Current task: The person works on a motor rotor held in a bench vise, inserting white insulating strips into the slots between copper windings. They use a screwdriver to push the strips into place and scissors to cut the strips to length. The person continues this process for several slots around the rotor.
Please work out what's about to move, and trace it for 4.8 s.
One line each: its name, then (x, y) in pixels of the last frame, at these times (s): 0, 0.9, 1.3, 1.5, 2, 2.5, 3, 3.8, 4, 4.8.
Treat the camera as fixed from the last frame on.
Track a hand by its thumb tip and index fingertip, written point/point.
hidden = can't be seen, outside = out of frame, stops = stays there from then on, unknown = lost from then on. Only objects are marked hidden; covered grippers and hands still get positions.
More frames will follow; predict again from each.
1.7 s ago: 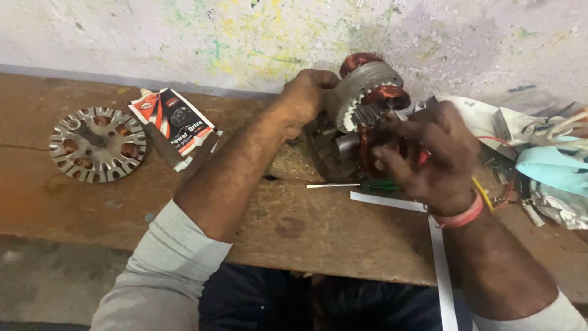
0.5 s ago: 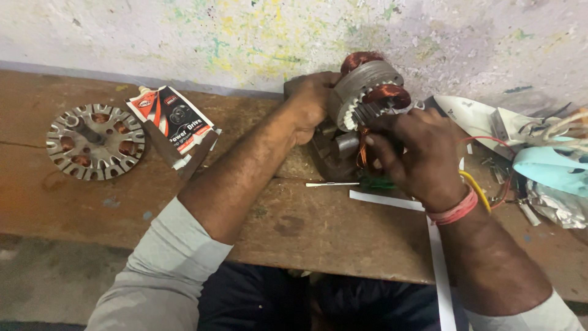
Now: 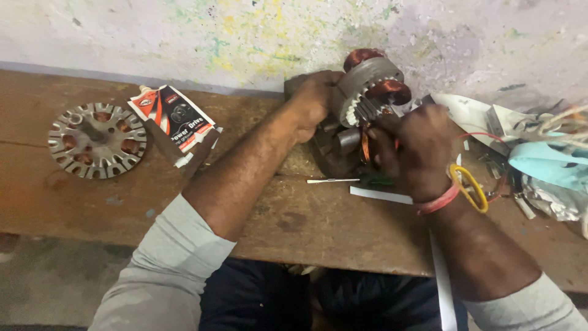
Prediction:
copper wire coil loop: (370, 147) (380, 147) (386, 148) (379, 146) (381, 146) (382, 136) (377, 148) (379, 152) (374, 149) (378, 153)
left hand: (346, 99)/(359, 87) (355, 94)/(365, 80) (347, 102)/(363, 83) (350, 102)/(359, 92) (340, 80)/(360, 78) (352, 98)/(370, 78) (350, 101)/(371, 81) (352, 102)/(372, 81) (357, 100)/(373, 83) (355, 93)/(364, 84)
right hand: (378, 131)/(386, 124) (353, 156)/(363, 129) (473, 101)/(461, 108) (391, 130)/(405, 123) (391, 122)/(401, 122) (394, 171)/(384, 148) (406, 182)/(395, 169) (391, 194)/(376, 174) (383, 195)/(372, 184) (387, 140)/(403, 123)

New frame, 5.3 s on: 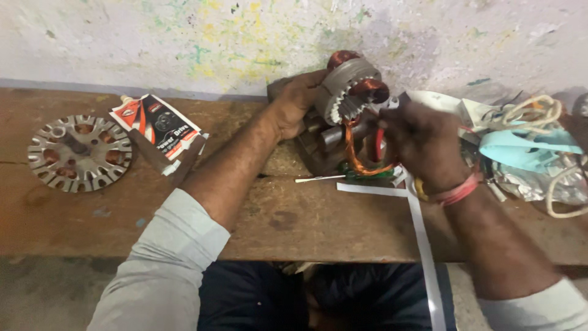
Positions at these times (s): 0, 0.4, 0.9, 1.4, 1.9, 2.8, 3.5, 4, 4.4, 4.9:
copper wire coil loop: (369, 145) (367, 147) (357, 150) (358, 155) (359, 155) (361, 155) (359, 160) (366, 147) (366, 147) (356, 147)
left hand: (333, 99)/(349, 81) (336, 100)/(350, 88) (334, 100)/(346, 86) (334, 98)/(343, 86) (334, 97)/(343, 87) (333, 96)/(343, 87) (329, 104)/(341, 90) (328, 96)/(343, 73) (297, 81)/(317, 58) (329, 114)/(328, 77)
right hand: (383, 124)/(383, 117) (379, 129)/(381, 125) (364, 139)/(354, 123) (363, 145)/(350, 118) (347, 128)/(348, 116) (367, 140)/(348, 116) (363, 137)/(355, 127) (394, 126)/(405, 113) (357, 132)/(361, 114) (352, 128)/(358, 121)

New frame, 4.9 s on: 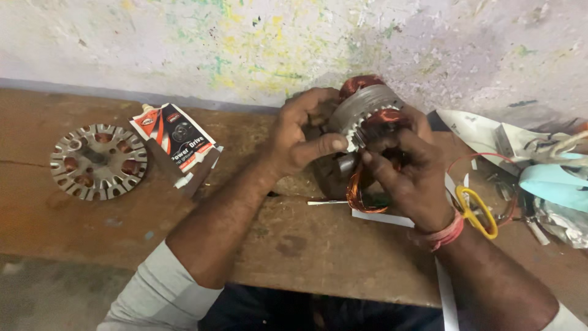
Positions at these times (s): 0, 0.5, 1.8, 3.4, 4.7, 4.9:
yellow-handled scissors: (458, 195) (458, 195) (458, 195) (458, 195) (482, 163) (474, 163)
short white insulating strip: (384, 218) (384, 218) (384, 218) (384, 218) (385, 305) (383, 315)
copper wire coil loop: (367, 182) (372, 179) (366, 180) (391, 185) stops
left hand: (341, 143)/(344, 100) (348, 151)/(347, 117) (363, 151)/(364, 114) (376, 162)/(368, 114) (339, 321)/(348, 307) (337, 322)/(349, 310)
right hand: (366, 156)/(373, 150) (379, 160)/(378, 147) (376, 150)/(377, 135) outside (477, 207)/(490, 172) (471, 210)/(485, 170)

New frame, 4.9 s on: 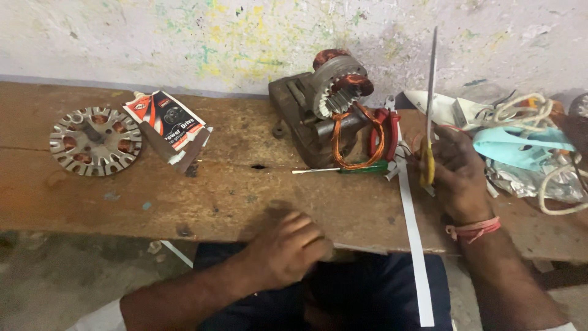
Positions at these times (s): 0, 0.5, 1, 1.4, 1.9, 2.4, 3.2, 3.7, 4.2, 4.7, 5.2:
yellow-handled scissors: (429, 124) (424, 131) (408, 130) (408, 130) (405, 130) (399, 131) (399, 132) (399, 129) (399, 132) (423, 132) (407, 139)
short white insulating strip: (358, 248) (393, 9) (433, 45) (432, 47) (434, 44) (427, 43) (421, 52) (436, 41) (396, 104) (365, 154) (340, 194)
left hand: (319, 255)/(329, 244) (378, 19)/(369, 26) (394, 45)/(385, 48) (393, 48)/(383, 53) (390, 54)/(387, 51) (385, 55)/(381, 53) (393, 51)/(384, 47) (395, 58)/(381, 51) (391, 39)/(382, 36) (343, 206)/(355, 189) (327, 171)/(319, 167)
right hand: (428, 162)/(437, 129) (434, 184)/(415, 140) (410, 185)/(408, 141) (411, 182)/(410, 145) (413, 187)/(407, 147) (410, 182)/(402, 149) (407, 183)/(401, 149) (407, 184)/(404, 145) (412, 186)/(406, 147) (423, 163)/(428, 146) (411, 167)/(419, 159)

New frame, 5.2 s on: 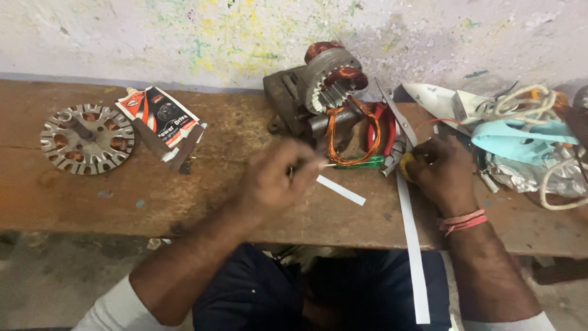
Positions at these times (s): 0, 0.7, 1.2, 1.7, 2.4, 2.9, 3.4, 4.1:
yellow-handled scissors: (404, 131) (393, 162) stops
small white insulation piece: hidden hidden hidden hidden (358, 72) hidden hidden (339, 111)
left hand: (321, 165)/(313, 160) (332, 54)/(335, 44) (341, 75)/(346, 67) (344, 72)/(348, 68) (343, 65)/(347, 67) (344, 62)/(348, 67) (336, 59)/(340, 67) (305, 78)/(300, 26)
right hand: (409, 160)/(417, 151) (375, 67)/(383, 46) (353, 86)/(353, 76) (359, 77)/(359, 70) (364, 77)/(361, 77) (359, 76)/(362, 78) (359, 75)/(356, 84) (361, 113)/(355, 101)

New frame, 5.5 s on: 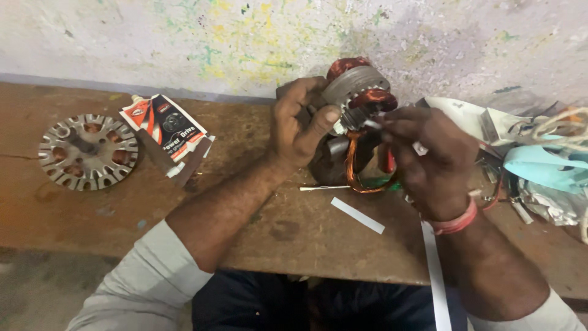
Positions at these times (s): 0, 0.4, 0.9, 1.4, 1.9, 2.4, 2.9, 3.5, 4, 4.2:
small white insulation piece: (373, 124) (362, 128) (359, 132) (360, 134) (362, 129) (361, 130) (358, 131) (352, 130) (354, 130) hidden
right hand: (395, 134)/(392, 128) (385, 137)/(373, 131) (384, 148)/(373, 142) (388, 142)/(374, 137) (387, 130)/(380, 129) (391, 136)/(371, 134) (387, 140)/(365, 135) (362, 163)/(352, 136) (366, 162)/(356, 137) (363, 149)/(353, 130)

